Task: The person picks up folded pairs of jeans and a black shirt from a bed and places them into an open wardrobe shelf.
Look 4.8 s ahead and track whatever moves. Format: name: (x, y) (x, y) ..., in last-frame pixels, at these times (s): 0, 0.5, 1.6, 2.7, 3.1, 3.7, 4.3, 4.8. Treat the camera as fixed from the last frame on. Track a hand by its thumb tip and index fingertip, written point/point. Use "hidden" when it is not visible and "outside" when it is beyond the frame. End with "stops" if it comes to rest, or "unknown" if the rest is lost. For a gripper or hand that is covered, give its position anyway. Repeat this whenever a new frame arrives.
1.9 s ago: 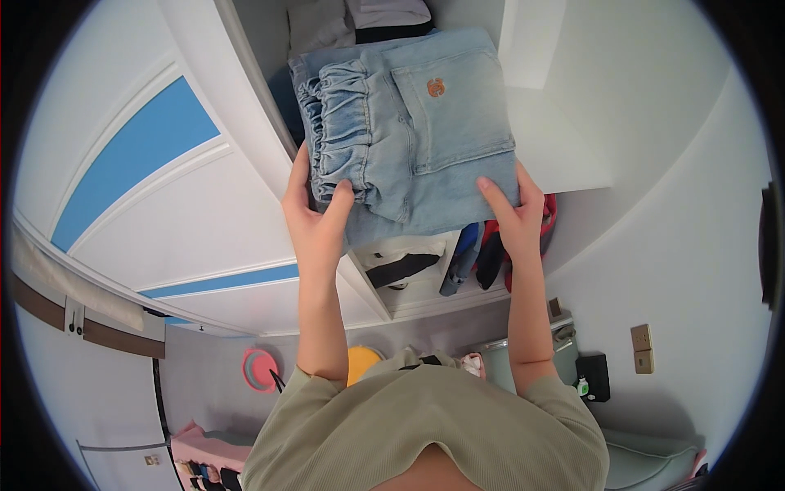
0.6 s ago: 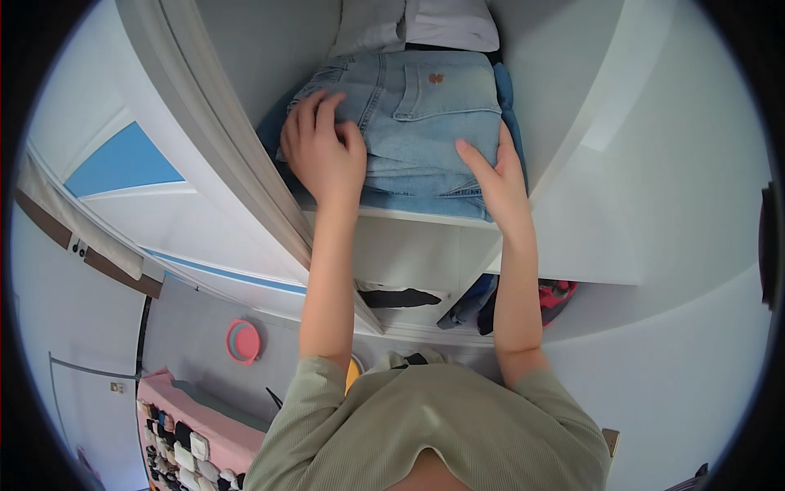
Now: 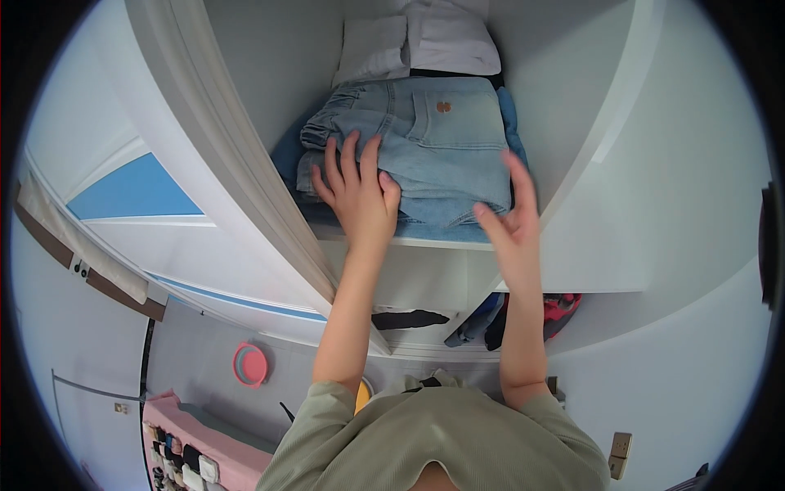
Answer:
light blue elastic-waist jeans with orange logo: (415, 145) (410, 137) (468, 210) stops
left hand: (382, 178)/(377, 142) (404, 210)/(395, 169) (399, 286)/(405, 257) (503, 436)/(523, 425) (533, 461)/(556, 454) outside outside outside
right hand: (478, 210)/(504, 156) (431, 217)/(436, 181) (442, 291)/(455, 257) (523, 449)/(551, 435) (537, 476)/(559, 467) outside outside outside

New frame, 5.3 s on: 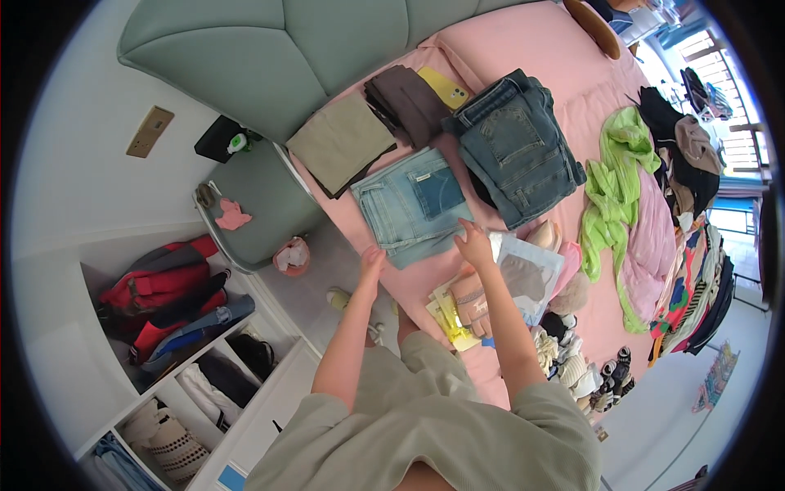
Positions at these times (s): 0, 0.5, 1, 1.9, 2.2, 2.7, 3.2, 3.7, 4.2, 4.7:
light blue jeans with dark blue pocket: (413, 205) (412, 206) (414, 207) (357, 211) (274, 240) (155, 322) (127, 373) (111, 387) (123, 435) (126, 466)
left hand: (381, 251)/(376, 246) (382, 242)/(378, 244) (381, 238)/(378, 232) (322, 267)/(311, 246) (256, 302)/(243, 273) (172, 371)/(159, 346) (156, 413)/(144, 398) (148, 426)/(143, 424) (164, 463)/(167, 468) (162, 484)/outside
right hand: (454, 237)/(459, 220) (456, 215)/(468, 205) (459, 214)/(459, 206) (433, 233)/(433, 210) (368, 256)/(369, 215) (232, 320)/(219, 270) (159, 344)/(141, 308) (121, 338)/(105, 307) (111, 378)/(100, 363) (109, 414)/(96, 405)

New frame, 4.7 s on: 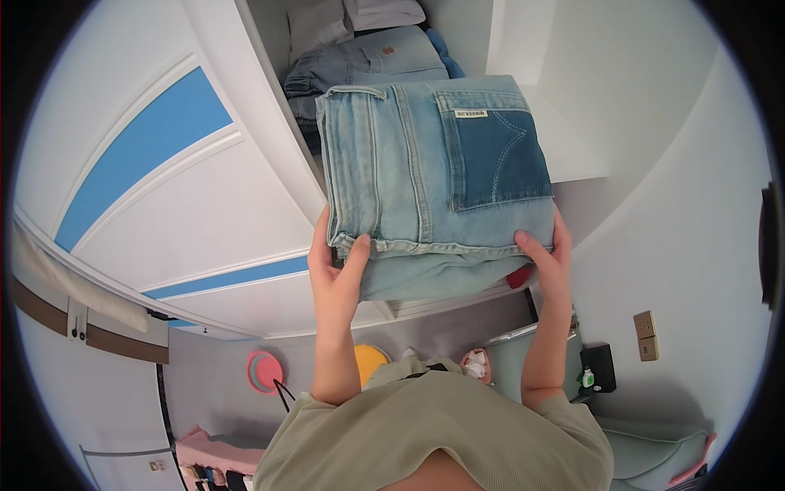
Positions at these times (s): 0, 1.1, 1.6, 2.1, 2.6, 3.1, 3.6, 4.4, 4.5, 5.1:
light blue jeans with dark blue pocket: (432, 184) (453, 195) (445, 207) (435, 191) (432, 196) (450, 204) stops
left hand: (366, 237)/(338, 202) (395, 246)/(350, 221) (382, 253)/(349, 238) (434, 239)/(421, 208) (437, 256)/(429, 228) (442, 292)/(436, 270) (454, 299)/(455, 282) (489, 334)/(499, 324) (503, 342)/(513, 333) (544, 442)/(552, 440)
right hand: (518, 234)/(530, 192) (516, 229)/(521, 185) (513, 215)/(510, 178) (503, 206)/(514, 164) (496, 246)/(504, 217) (496, 264)/(501, 242) (504, 278)/(505, 264) (513, 345)/(520, 334) (522, 356)/(530, 345) (541, 454)/(551, 449)

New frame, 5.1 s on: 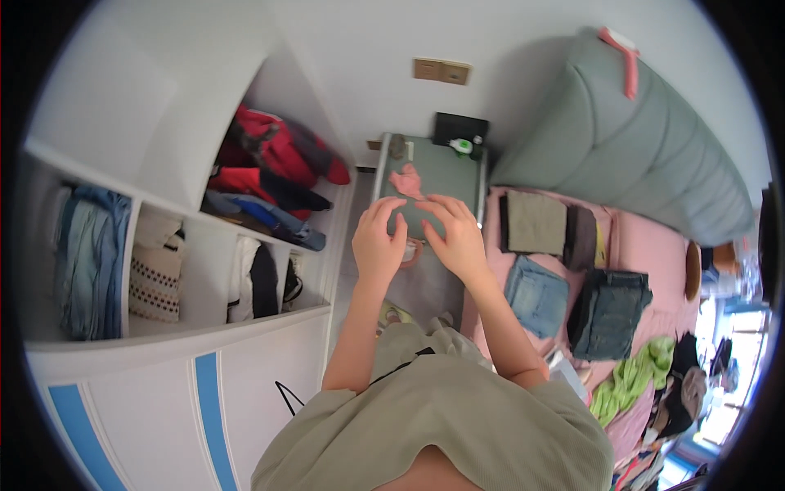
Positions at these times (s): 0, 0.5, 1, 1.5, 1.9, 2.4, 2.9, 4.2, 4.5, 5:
faded medium blue jeans: (536, 296) (536, 296) (536, 296) (536, 296) (538, 300) (538, 301) (535, 311) (328, 188) (260, 207) (209, 222)
left hand: (399, 216)/(401, 203) (512, 272)/(518, 264) (512, 307)/(517, 301) (505, 319)/(499, 309) (510, 312)/(495, 301) (516, 313)/(509, 302) (506, 309)/(503, 292) (280, 253)/(263, 212) (230, 270)/(211, 240) (193, 297)/(176, 280)
right hand: (428, 224)/(424, 206) (530, 289)/(532, 278) (533, 327)/(535, 320) (532, 342)/(535, 335) (543, 336)/(560, 331) (548, 331)/(558, 331) (550, 340)/(551, 329) (421, 209)/(425, 163) (347, 203)/(346, 162) (280, 177)/(270, 150)

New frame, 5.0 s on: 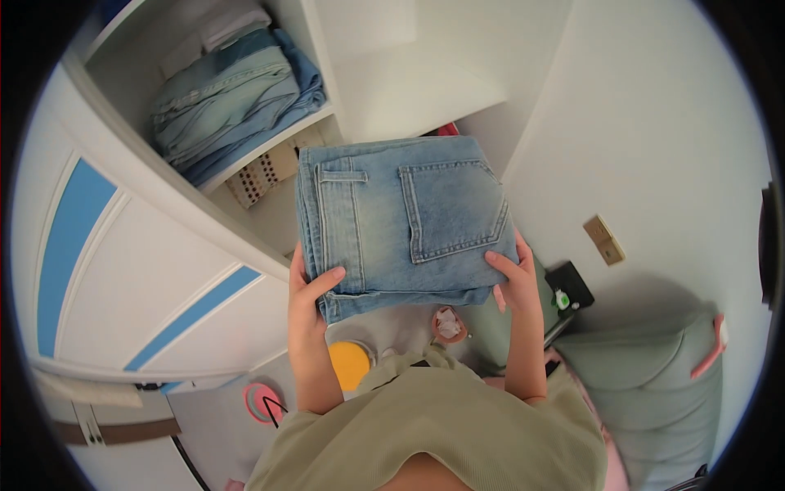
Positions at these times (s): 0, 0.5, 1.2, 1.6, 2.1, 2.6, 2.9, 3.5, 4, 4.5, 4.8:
faded medium blue jeans: (407, 225) (363, 217) (358, 226) (381, 257) (311, 65) (255, 52) (246, 49) (245, 61) (240, 76) stops
left hand: (341, 271)/(323, 226) (327, 307)/(267, 254) (332, 297)/(252, 248) (314, 304)/(228, 279) (233, 146)/(157, 95) (189, 83)/(168, 70) (181, 86)/(186, 80) (198, 132)/(191, 101) (268, 160)/(235, 128) (311, 220)/(306, 196) (339, 242)/(342, 226)
right hand: (487, 254)/(491, 217) (454, 212)/(443, 172) (461, 209)/(478, 150) (478, 218)/(508, 148) (369, 71)/(398, 8) (310, 38)/(321, 7) (303, 33)/outside (314, 81)/(301, 55) (335, 114)/(325, 80) (349, 181)/(337, 159) (378, 216)/(371, 194)

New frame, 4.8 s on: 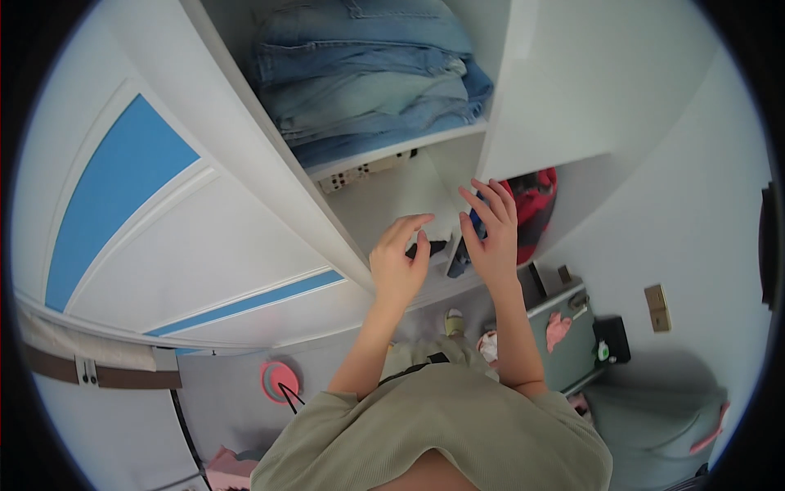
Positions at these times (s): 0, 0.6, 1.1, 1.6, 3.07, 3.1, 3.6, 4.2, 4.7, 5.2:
left hand: (421, 234)/(429, 218) (514, 289)/(526, 281) (557, 407)/(570, 405) outside outside outside outside outside outside outside
right hand: (467, 216)/(466, 192) (526, 318)/(532, 306) (546, 422)/(554, 415) outside outside outside outside outside outside outside

